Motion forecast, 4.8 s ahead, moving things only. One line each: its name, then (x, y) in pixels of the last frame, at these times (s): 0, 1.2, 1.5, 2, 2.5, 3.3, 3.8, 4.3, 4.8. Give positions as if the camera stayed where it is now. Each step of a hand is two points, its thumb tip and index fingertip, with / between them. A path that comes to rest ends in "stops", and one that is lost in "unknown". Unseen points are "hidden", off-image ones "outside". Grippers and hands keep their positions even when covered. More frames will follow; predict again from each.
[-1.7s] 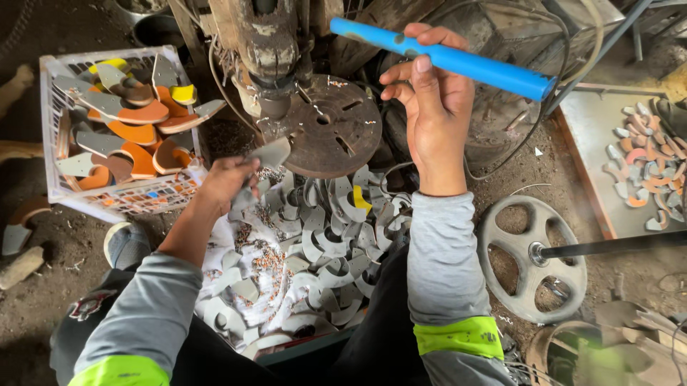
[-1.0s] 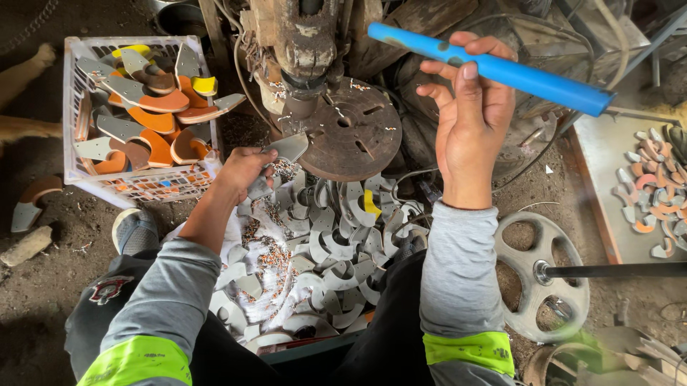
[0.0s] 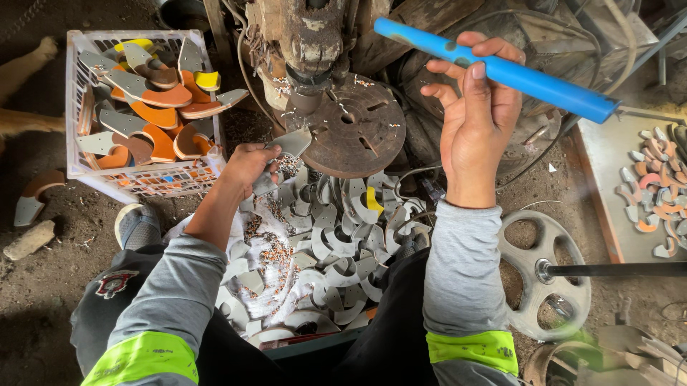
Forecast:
blue drill press lever handle: (496, 69) (482, 83) (505, 49) (496, 71) (492, 74) (502, 63) (506, 64) (505, 67) (498, 77)
gray curved flat piece: (280, 150) (287, 150) (302, 213) (212, 138) (299, 162) (291, 147) stops
left hand: (280, 148)/(279, 159) (288, 155)/(289, 162) (319, 207)/(319, 210) (217, 146)/(220, 140) (298, 162)/(299, 170) (289, 150)/(289, 154) (293, 145)/(294, 151) stops
right hand: (476, 67)/(478, 56) (488, 85)/(481, 80) (486, 47)/(485, 39) (481, 69)/(479, 63) (476, 70)/(475, 65) (485, 63)/(484, 54) (491, 61)/(491, 52) (491, 66)/(488, 58) (493, 74)/(484, 72)

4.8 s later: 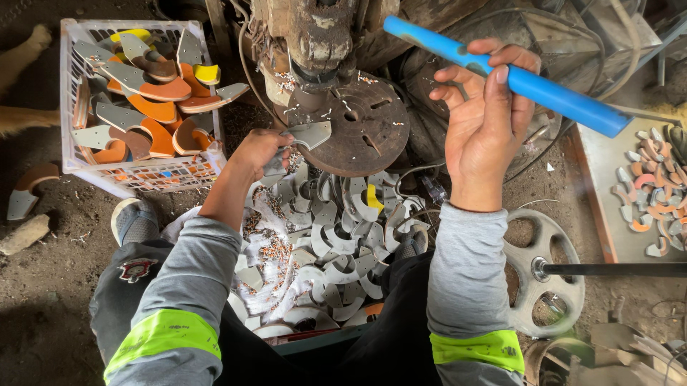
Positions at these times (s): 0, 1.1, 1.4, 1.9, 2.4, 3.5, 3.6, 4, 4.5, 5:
blue drill press lever handle: (507, 75) (404, 122) (443, 119) (527, 48) (539, 46) (513, 73) (513, 74) (419, 125) (532, 35) (526, 77)
gray curved flat piece: (294, 139) (299, 144) (294, 142) (293, 148) (289, 130) (288, 128) (288, 129) (291, 129) (292, 154) hidden
left hand: (292, 138)/(293, 144) (293, 140)/(293, 151) (290, 140)/(289, 149) (289, 146)/(288, 152) (286, 133)/(288, 136) (286, 132)/(289, 133) (286, 131)/(290, 134) (288, 131)/(291, 135) (281, 157)/(287, 162) (313, 237)/(313, 237)
right hand: (502, 72)/(493, 70) (434, 151)/(420, 148) (470, 122)/(456, 124) (505, 49)/(501, 37) (519, 49)/(514, 32) (504, 74)/(501, 58) (503, 74)/(500, 59) (448, 153)/(432, 153) (511, 59)/(512, 39) (499, 76)/(498, 60)

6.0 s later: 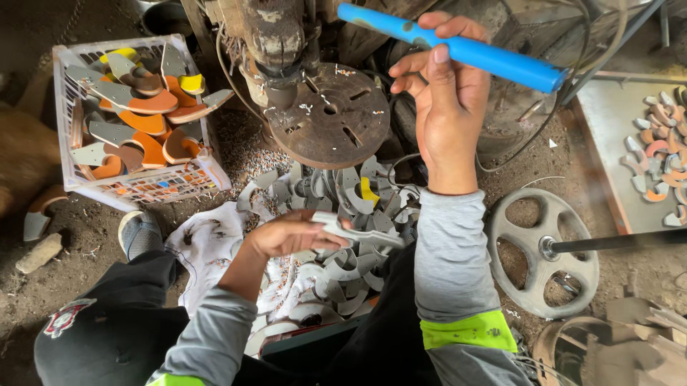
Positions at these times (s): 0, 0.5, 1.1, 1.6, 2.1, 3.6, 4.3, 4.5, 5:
blue drill press lever handle: (451, 47) (445, 50) (455, 44) (460, 41) (466, 32) (471, 37) (428, 95) (381, 108) outside
gray curved flat piece: (354, 232) (377, 322) (336, 253) (300, 192) (271, 153) (264, 149) (265, 149) (268, 148) (274, 145)
left hand: (319, 217)/(340, 227) (362, 331)/(364, 325) (359, 367)/(368, 333) (288, 212)/(292, 201) (269, 153)/(270, 164) (262, 148)/(265, 158) (262, 149)/(265, 158) (265, 147)/(266, 158) (271, 146)/(273, 155)
right hand: (440, 50)/(439, 42) (440, 55)/(437, 45) (447, 46)/(443, 39) (451, 45)/(445, 37) (460, 32)/(455, 21) (469, 40)/(462, 29) (451, 103)/(438, 113) (415, 136)/(401, 135) (471, 17)/outside

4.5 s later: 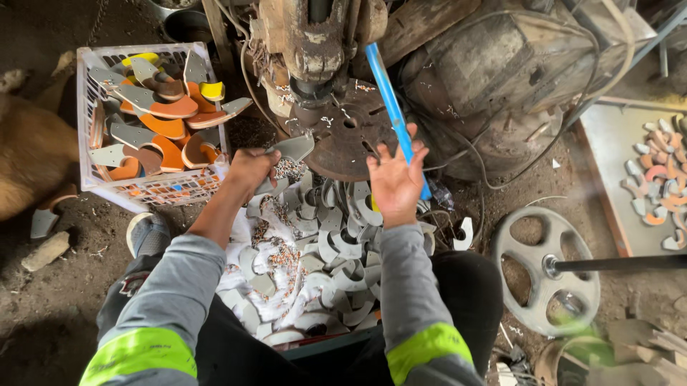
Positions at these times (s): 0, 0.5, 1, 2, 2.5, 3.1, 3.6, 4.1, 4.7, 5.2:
blue drill press lever handle: (397, 120) (515, 22) (499, 55) (497, 59) (399, 126) outside (510, 38) (503, 45) (445, 111) (418, 121)
gray curved flat piece: (281, 153) (287, 151) (293, 147) (293, 147) (297, 150) (289, 145) (287, 139) (287, 140) (287, 141) (292, 134)
left hand: (279, 152)/(278, 163) (285, 152)/(286, 161) (291, 148)/(289, 159) (290, 147)/(291, 157) (291, 148)/(293, 153) (287, 146)/(290, 151) (285, 142)/(290, 150) (286, 141)/(290, 148) (287, 143)/(291, 151) (290, 137)/(291, 143)
right hand: (428, 147)/(415, 146) (494, 40)/(500, 22) (481, 59)/(491, 42) (485, 66)/(492, 48) (432, 153)/(419, 153) outside (494, 43)/(493, 28) (489, 51)/(491, 30) (462, 118)/(453, 120) (448, 135)/(442, 132)

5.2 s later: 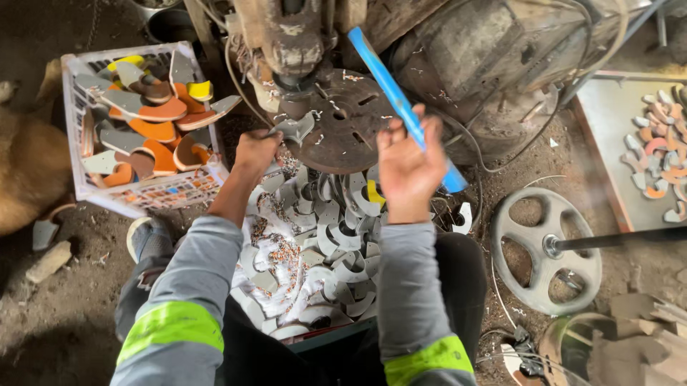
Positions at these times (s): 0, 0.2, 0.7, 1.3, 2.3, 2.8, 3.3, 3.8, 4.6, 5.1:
blue drill press lever handle: (406, 109) (433, 17) (481, 36) (519, 56) (449, 38) (459, 32) (471, 26) (472, 31) (470, 42) (374, 111)
gray curved flat piece: (284, 132) (292, 171) (292, 222) hidden hidden hidden hidden hidden hidden hidden
gray curved flat piece: hidden hidden hidden (248, 259) (315, 210) (272, 150) stops
left hand: (282, 135)/(284, 140) (288, 168)/(290, 172) (285, 218)/(283, 226) (275, 262)/(268, 263) (317, 213)/(312, 218) (273, 156)/(272, 161) (274, 154)/(273, 161) stops
right hand: (437, 122)/(431, 119) (479, 27)/(477, 14) (453, 45)/(453, 36) (452, 56)/(449, 51) (438, 47)/(440, 32) (445, 37)/(447, 23) (459, 30)/(459, 17) (461, 35)/(459, 22) (460, 46)/(460, 36) (400, 138)/(394, 133)

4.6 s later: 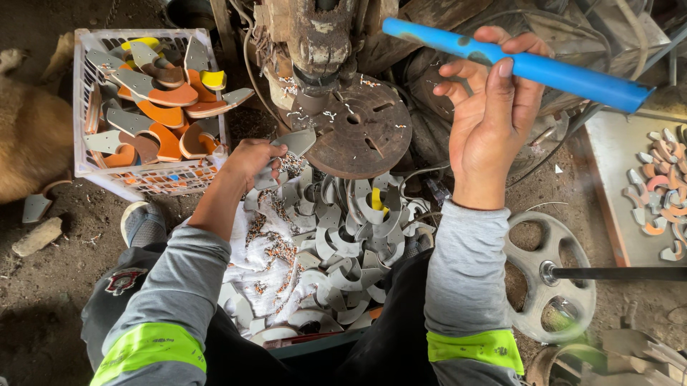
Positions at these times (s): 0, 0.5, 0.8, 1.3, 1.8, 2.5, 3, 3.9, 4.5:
blue drill press lever handle: (515, 63) (398, 119) (469, 101) (515, 68) (517, 73) (409, 123) (441, 103) (534, 42) (522, 40)
gray curved flat piece: (283, 147) (283, 147) (281, 146) (298, 145) (299, 143) (302, 144) (301, 141) (292, 131) (290, 133)
left hand: (286, 149)/(282, 156) (287, 144)/(286, 154) (286, 147)/(285, 157) (294, 144)/(293, 152) (297, 143)/(295, 152) (300, 142)/(298, 150) (297, 141)/(296, 149) (290, 133)/(290, 141) (289, 135)/(290, 143)
right hand: (505, 66)/(505, 56) (421, 149)/(415, 143) (481, 105)/(473, 94) (508, 66)/(494, 59) (509, 70)/(494, 62) (437, 147)/(424, 147) (511, 40)/(506, 42) (507, 57)/(510, 34) (507, 57)/(522, 23)

